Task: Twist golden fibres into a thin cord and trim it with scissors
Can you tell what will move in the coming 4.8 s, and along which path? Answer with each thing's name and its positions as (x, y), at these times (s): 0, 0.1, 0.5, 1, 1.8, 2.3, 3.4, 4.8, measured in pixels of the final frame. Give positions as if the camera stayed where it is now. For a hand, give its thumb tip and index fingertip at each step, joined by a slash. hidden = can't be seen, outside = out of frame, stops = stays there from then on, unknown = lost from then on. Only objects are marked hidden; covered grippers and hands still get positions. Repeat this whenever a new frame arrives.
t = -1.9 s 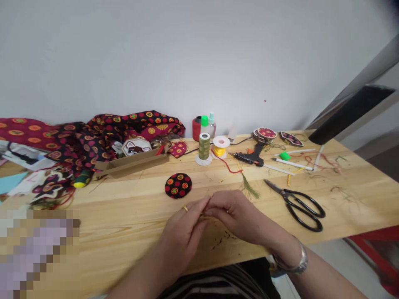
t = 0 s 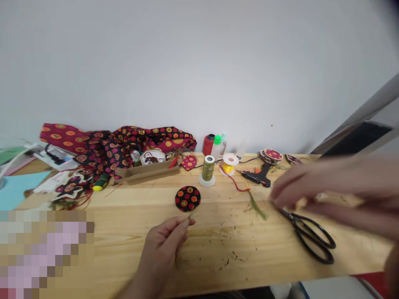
golden-green fibre bundle: (189, 218) (190, 220) (207, 239) (206, 235) (205, 233) (219, 242) (220, 240) (207, 228)
black scissors: (303, 228) (303, 228) (303, 228) (303, 228) (303, 228) (303, 228) (303, 228) (278, 270)
olive-green thread spool: (208, 169) (208, 169) (209, 169) (217, 165) (219, 162) stops
round black patterned fabric piece: (188, 199) (188, 199) (188, 199) (188, 199) (200, 182) stops
left hand: (190, 220)/(193, 221) (192, 221)/(196, 223) (210, 234)/(213, 242) (206, 230)/(210, 236) (206, 229)/(209, 233) (218, 241)/(219, 258) (224, 239)/(221, 243) (212, 227)/(211, 228)

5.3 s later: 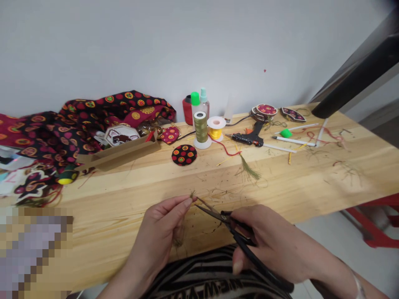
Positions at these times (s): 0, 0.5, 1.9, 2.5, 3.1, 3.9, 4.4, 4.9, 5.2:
golden-green fibre bundle: (190, 200) (198, 206) (199, 207) (183, 192) (194, 197) (186, 194) stops
black scissors: (242, 235) (236, 232) (235, 228) (237, 231) (243, 232) (308, 174) (305, 172) (309, 172) (309, 172)
left hand: (193, 199)/(195, 199) (198, 203)/(204, 206) (197, 206)/(202, 206) (185, 195)/(188, 191) (196, 199)/(198, 199) (187, 196)/(190, 195) stops
right hand: (233, 259)/(242, 248) (226, 249)/(241, 243) (226, 240)/(229, 245) (223, 250)/(232, 257) (236, 250)/(233, 254) (305, 174)/(321, 186) (306, 171)/(321, 182) (258, 188)/(251, 187) (259, 186)/(257, 191)

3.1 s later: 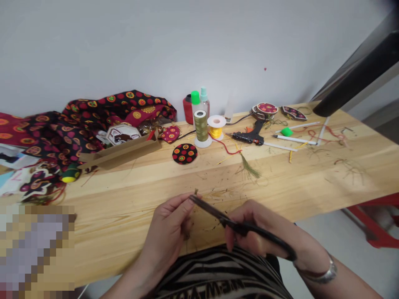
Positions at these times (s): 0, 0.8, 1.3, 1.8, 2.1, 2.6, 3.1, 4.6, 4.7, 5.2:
golden-green fibre bundle: (195, 194) (186, 191) (184, 191) (187, 191) (187, 191) (187, 191) (186, 192) (200, 195) (200, 195) (198, 192)
black scissors: (242, 228) (309, 172) stops
left hand: (197, 196)/(199, 197) (187, 194)/(190, 193) (186, 193)/(188, 192) (187, 193)/(190, 192) (187, 193)/(189, 193) (186, 194)/(189, 194) (186, 195)/(189, 195) (201, 196)/(204, 194) stops
right hand: (236, 246)/(233, 250) (305, 172)/(322, 185) (307, 169)/(322, 181) (258, 186)/(251, 185) (259, 184)/(257, 189) (328, 195)/(329, 201) (254, 179)/(245, 178) (218, 178)/(213, 182) (213, 185)/(209, 187) (205, 193)/(208, 196)

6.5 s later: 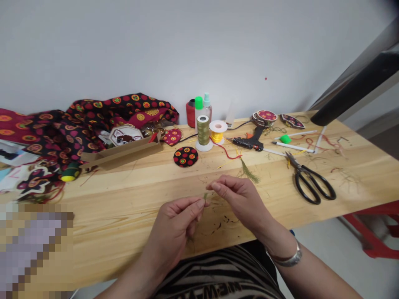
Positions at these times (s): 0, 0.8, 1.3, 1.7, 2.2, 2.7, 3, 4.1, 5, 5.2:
golden-green fibre bundle: (205, 199) (206, 199) (205, 199) (207, 199) (208, 203) (207, 205) (207, 200) (202, 204) (192, 194) (192, 192)
left hand: (207, 200)/(208, 209) (206, 201)/(207, 214) (207, 200)/(212, 207) (208, 202)/(211, 213) (208, 203)/(207, 223) (208, 206)/(210, 223) (205, 199)/(214, 199) (203, 200)/(207, 198) (189, 189)/(188, 189) (184, 186)/(182, 184)
right hand: (211, 186)/(207, 192) (209, 195)/(212, 198) (206, 199)/(208, 202) (208, 197)/(209, 200) (209, 204)/(205, 197) (208, 201)/(212, 205) (212, 193)/(216, 200) (215, 182)/(203, 172) (205, 199)/(201, 206) (213, 196)/(208, 201)

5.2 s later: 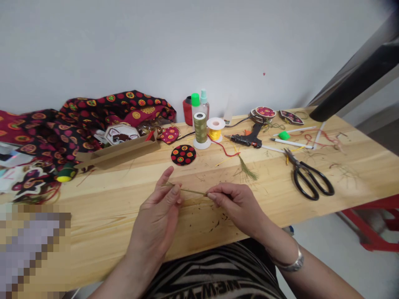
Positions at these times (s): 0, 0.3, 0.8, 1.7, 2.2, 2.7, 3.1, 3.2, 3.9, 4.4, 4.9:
golden-green fibre bundle: (188, 191) (187, 189) (202, 196) (209, 198) (209, 199) (200, 200) (195, 197) (196, 196) (194, 194) (191, 192) (195, 197)
black scissors: (305, 174) (305, 174) (305, 174) (305, 174) (305, 174) (305, 174) (300, 171) (303, 173) (290, 223) (231, 227) (225, 221)
left hand: (180, 185)/(178, 182) (176, 185)/(173, 183) (169, 192)/(172, 173) (200, 209)/(216, 196) (203, 207)/(210, 203) (199, 200)/(203, 200) (195, 198)/(198, 198) (195, 198)/(197, 198) (195, 193)/(197, 194) (191, 192)/(193, 191) (196, 197)/(200, 194)
right hand: (210, 194)/(206, 199) (216, 190)/(213, 196) (214, 195)/(212, 203) (211, 202)/(200, 212) (220, 196)/(215, 202) (271, 169)/(267, 165) (303, 176)/(303, 172) (304, 177)/(308, 172) (279, 232)/(257, 206) (221, 230)/(222, 250) (212, 226)/(216, 237)

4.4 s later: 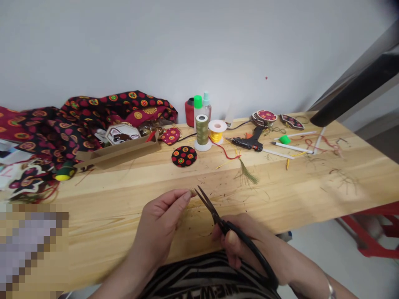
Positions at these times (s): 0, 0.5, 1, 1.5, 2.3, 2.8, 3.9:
golden-green fibre bundle: (192, 194) (196, 199) (189, 197) (174, 192) (178, 196) (175, 204) (188, 204)
black scissors: (234, 233) (228, 227) (230, 227) (283, 246) (301, 181) stops
left hand: (192, 195)/(194, 193) (197, 199)/(201, 196) (190, 193)/(193, 193) (174, 188)/(178, 188) (177, 192)/(181, 192) (174, 200)/(178, 201) (187, 201)/(193, 204)
right hand: (222, 235)/(222, 254) (213, 230)/(217, 242) (215, 236)/(217, 246) (269, 254)/(273, 240) (233, 200)/(230, 203) (215, 206)/(211, 211) (198, 206)/(195, 211)

